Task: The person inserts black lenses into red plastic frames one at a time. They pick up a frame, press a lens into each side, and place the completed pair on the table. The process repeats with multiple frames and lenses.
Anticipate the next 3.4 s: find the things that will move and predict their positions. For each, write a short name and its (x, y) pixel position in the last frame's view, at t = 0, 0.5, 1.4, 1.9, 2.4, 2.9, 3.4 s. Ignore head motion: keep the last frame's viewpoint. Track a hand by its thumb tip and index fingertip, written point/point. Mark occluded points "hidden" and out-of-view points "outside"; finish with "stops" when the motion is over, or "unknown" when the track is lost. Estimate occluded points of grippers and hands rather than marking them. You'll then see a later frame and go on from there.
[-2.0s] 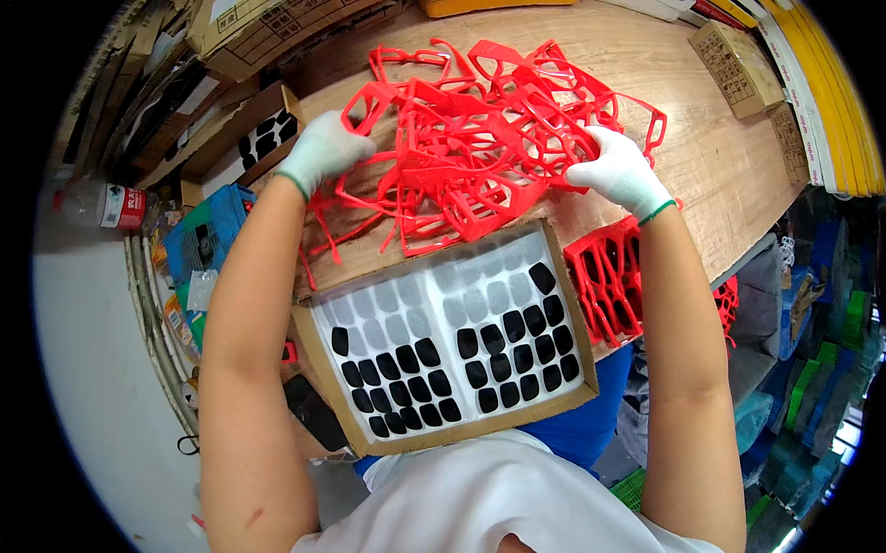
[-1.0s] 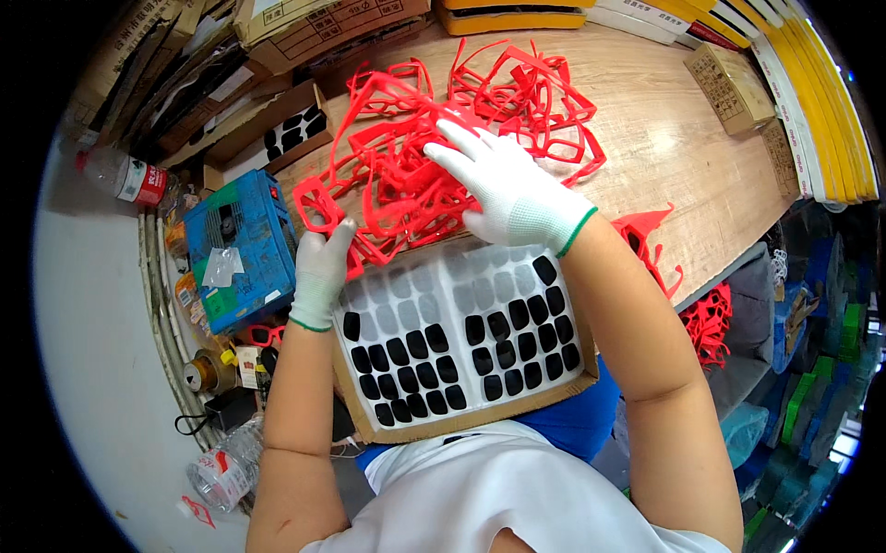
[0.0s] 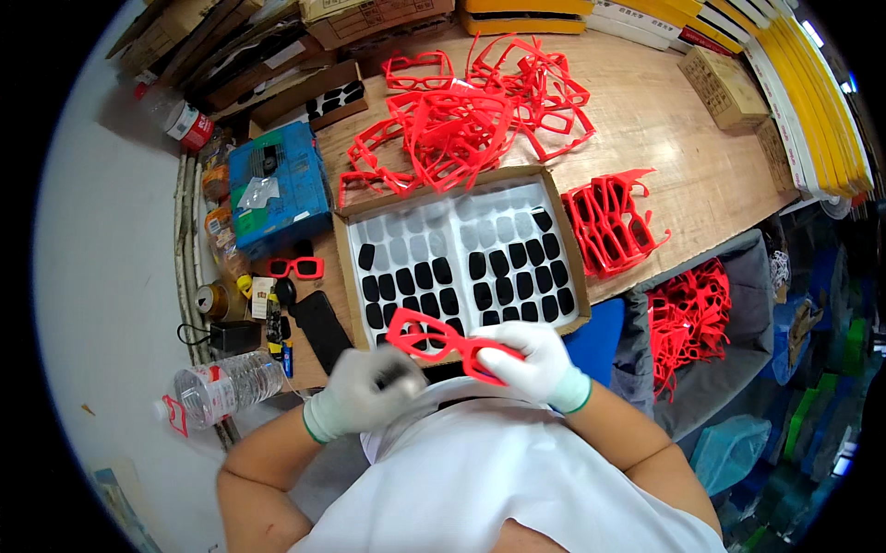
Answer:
red plastic glasses frame: (454, 346) (479, 384) (397, 319) (450, 309) (469, 318) (465, 353) (454, 357)
black lens: (543, 220) (543, 220) (513, 278) (479, 341) (479, 338) (474, 366) (462, 366)
left hand: (405, 380)/(414, 351) (452, 380)/(440, 378) (403, 357)/(395, 303) (445, 354)/(443, 333) (467, 352)/(466, 341) (457, 376)/(464, 369) (443, 375)/(452, 372)
right hand: (483, 357)/(473, 339) (544, 345)/(515, 389) (529, 217)/(526, 214) (477, 355)/(472, 340) (496, 329)/(508, 315) (488, 360)/(472, 359) (477, 363)/(459, 361)

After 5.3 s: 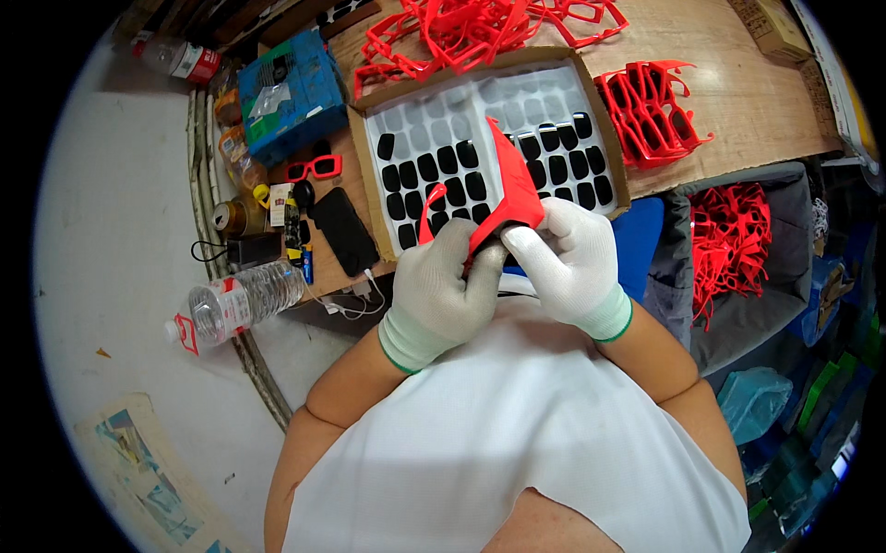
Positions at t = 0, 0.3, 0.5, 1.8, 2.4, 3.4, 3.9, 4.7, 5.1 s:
red plastic glasses frame: (496, 221) (497, 225) (502, 220) (578, 170) (528, 226) (506, 204) (509, 219) stops
black lens: (504, 232) (505, 237) (513, 227) (584, 212) (546, 283) (543, 277) (542, 274) (535, 273) (527, 274)
black lens: (385, 147) (385, 147) (385, 147) hidden (519, 223) (506, 217) (505, 232) (507, 227) (508, 222)
left hand: (497, 246)/(483, 243) (486, 257)/(489, 247) (495, 248)/(493, 235) (452, 173)/(452, 162) (501, 218)/(508, 205) (498, 209)/(494, 206) (497, 234)/(503, 221) (499, 225)/(508, 214) (496, 215)/(497, 214)
right hand: (509, 232)/(512, 235) (516, 242)/(505, 237) (513, 237)/(516, 236) (593, 229)/(571, 161) (535, 243)/(516, 237) (524, 231)/(510, 232) (530, 240)/(510, 247) (529, 240)/(505, 236) (526, 238)/(514, 243)

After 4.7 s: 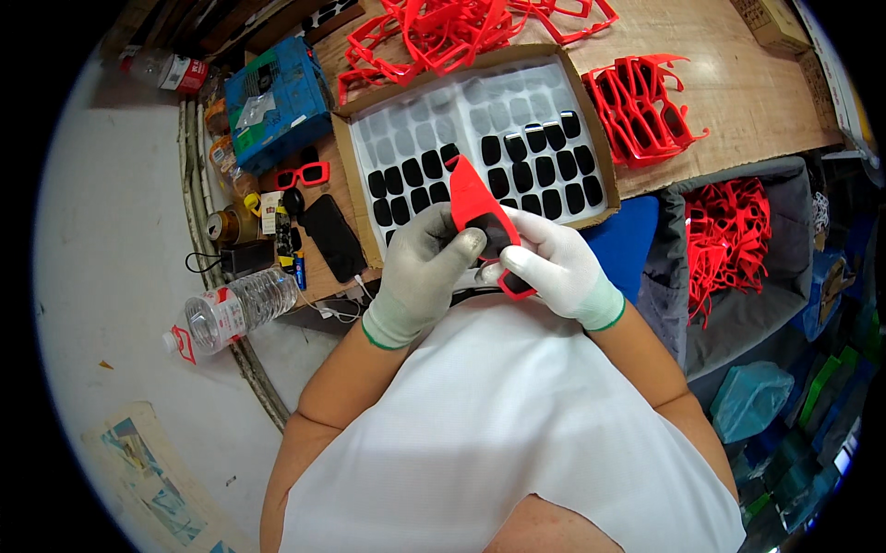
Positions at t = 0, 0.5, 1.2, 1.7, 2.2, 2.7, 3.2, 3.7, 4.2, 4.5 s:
red plastic glasses frame: (487, 228) (487, 221) (480, 227) (454, 238) (471, 217) (461, 227) (705, 84) (680, 91) (673, 98) (675, 99)
red plastic glasses frame: (372, 79) (372, 79) (372, 79) (372, 79) (372, 79) (372, 79) (372, 79) (336, 54) (306, 123) (379, 191)
black lens: (515, 282) (509, 282) (506, 295) hidden hidden hidden (702, 79) (679, 80) (667, 84) (669, 78)
black lens: (489, 234) (490, 228) (487, 248) (463, 259) (473, 233) (465, 242) (573, 186) (641, 154) (681, 135) (683, 125)
left hand: (477, 234)/(487, 222) (476, 222)/(478, 220) (474, 254)/(487, 243) (445, 276)/(462, 245) (467, 238)/(461, 235) (449, 248)/(462, 227) (359, 75)/(362, 80) (343, 42)/(346, 43) (304, 133)/(315, 120) (377, 205)/(392, 189)
right hand: (509, 248)/(485, 244) (506, 245)/(495, 250) (503, 269)/(489, 268) (476, 275)/(484, 284) (483, 249)/(489, 265) (487, 261)/(474, 268) (696, 104)/(698, 103) (685, 93)/(685, 95) (677, 96)/(678, 95) (571, 116)/(568, 104)

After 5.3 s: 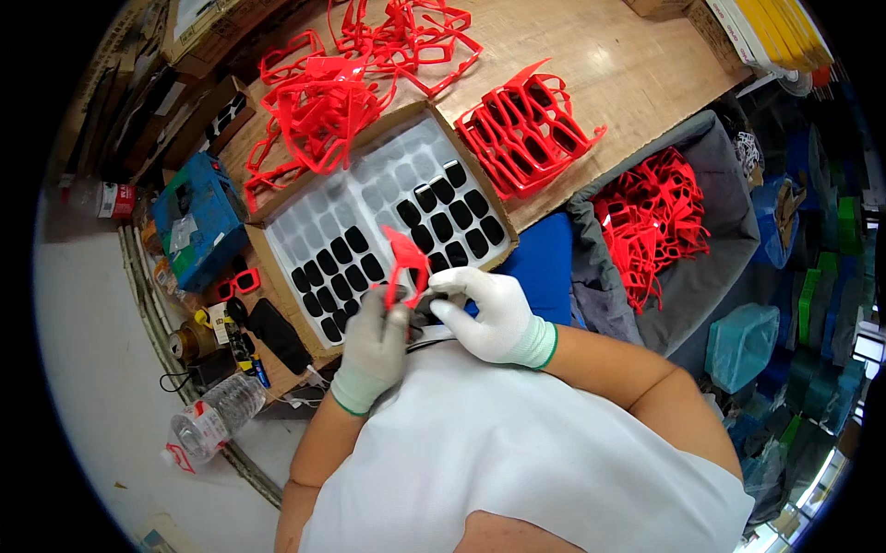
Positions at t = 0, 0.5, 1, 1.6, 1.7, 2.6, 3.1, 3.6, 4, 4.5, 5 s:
red plastic glasses frame: (404, 276) (414, 273) (406, 293) (386, 284) (383, 282) (402, 308) (391, 313) (392, 301) (404, 316) (393, 317) (393, 313)
black lens: (432, 300) (422, 283) (410, 300) (387, 301) (384, 299) (406, 327) (391, 304) (395, 315) (406, 335) (394, 315) (396, 324)
left hand: (397, 306)/(401, 295) (414, 303)/(419, 293) (395, 314)/(410, 312) (383, 318)/(381, 312) (381, 318)/(382, 312) (394, 345)/(411, 335) (383, 319)/(398, 323) (387, 331)/(394, 330) (398, 353)/(411, 345) (386, 335)/(399, 332) (387, 341)/(402, 336)
right hand: (438, 305)/(432, 285) (436, 271)/(432, 268) (423, 295)/(404, 295) (392, 296)/(385, 299) (388, 296)/(379, 297) (425, 319)/(397, 315) (407, 294)/(397, 298) (400, 303)/(394, 303) (425, 328)/(394, 325) (406, 309)/(398, 312) (405, 308)/(392, 312)

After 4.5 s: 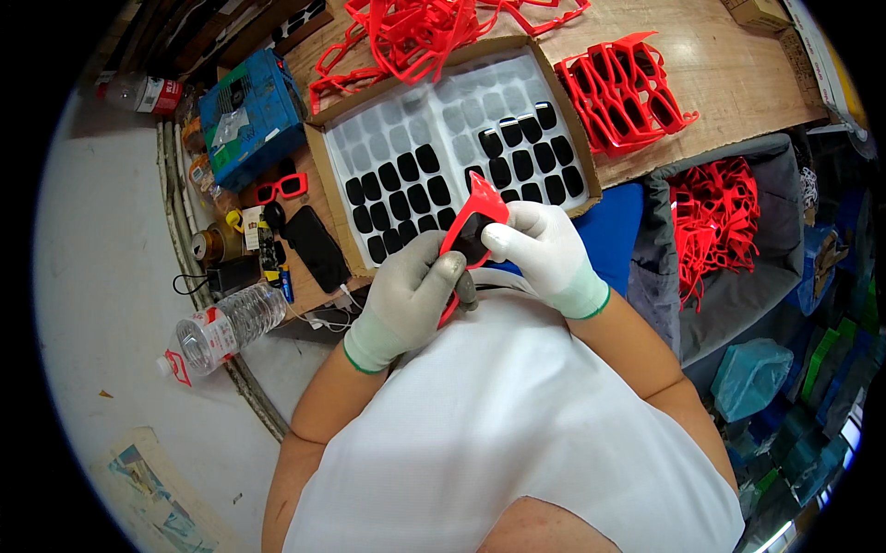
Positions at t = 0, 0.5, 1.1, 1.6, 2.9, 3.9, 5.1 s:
black lens: (473, 238) (479, 246) (473, 243) (476, 248) (476, 250) (469, 257) (476, 247)
left hand: (457, 259)/(468, 260) (462, 264)/(474, 264) (457, 263)/(462, 259) (458, 266)/(464, 267) (461, 265)/(468, 269) (453, 276)/(461, 263) (466, 264)/(454, 262)
right hand: (489, 234)/(474, 237) (492, 231)/(471, 235) (486, 239)/(476, 242) (494, 242)/(467, 240) (492, 242)/(473, 241) (483, 246)/(471, 246) (477, 248)/(490, 257)

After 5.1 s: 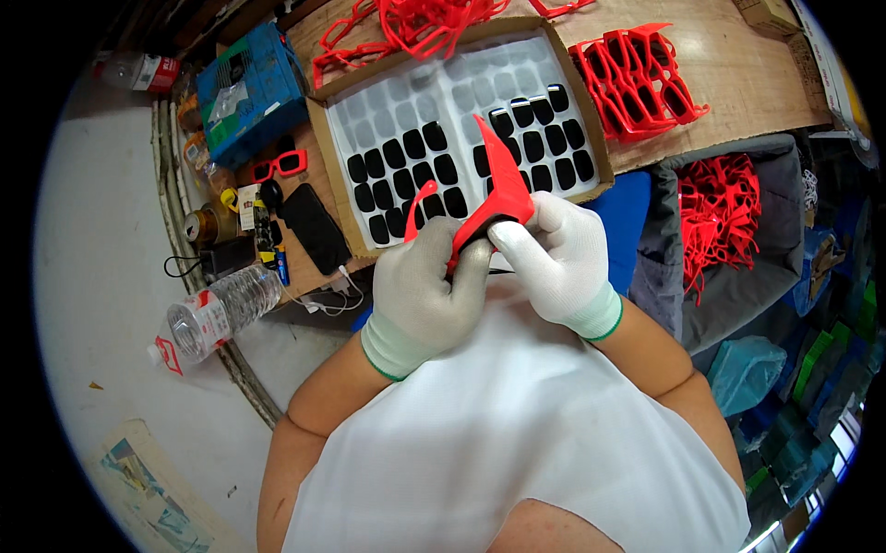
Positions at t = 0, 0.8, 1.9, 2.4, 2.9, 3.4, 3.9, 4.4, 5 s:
red plastic glasses frame: (485, 214) (501, 319) (526, 288) (584, 228) (553, 205) (493, 217) (458, 250) (465, 221) (483, 234)
black lens: (491, 227) (511, 329) (559, 306) (587, 274) (554, 276) (518, 279) (491, 310) (502, 303) (514, 295)
black lens: (433, 135) (433, 135) (433, 135) (429, 130) (501, 217) (492, 224) (454, 266) (471, 242) (482, 248)
left hand: (481, 244)/(467, 242) (508, 337)/(497, 328) (495, 207)/(486, 196) (432, 142)/(415, 122) (485, 212)/(484, 199) (471, 225)/(486, 209) (436, 262)/(457, 244) (450, 243)/(470, 223) (463, 244)/(481, 225)
right hand: (494, 227)/(506, 238) (537, 325)/(531, 315) (581, 311)/(574, 304) (589, 290)/(584, 220) (563, 262)/(559, 191) (511, 252)/(489, 246) (489, 279)/(456, 269) (503, 255)/(480, 249) (502, 264)/(478, 255)

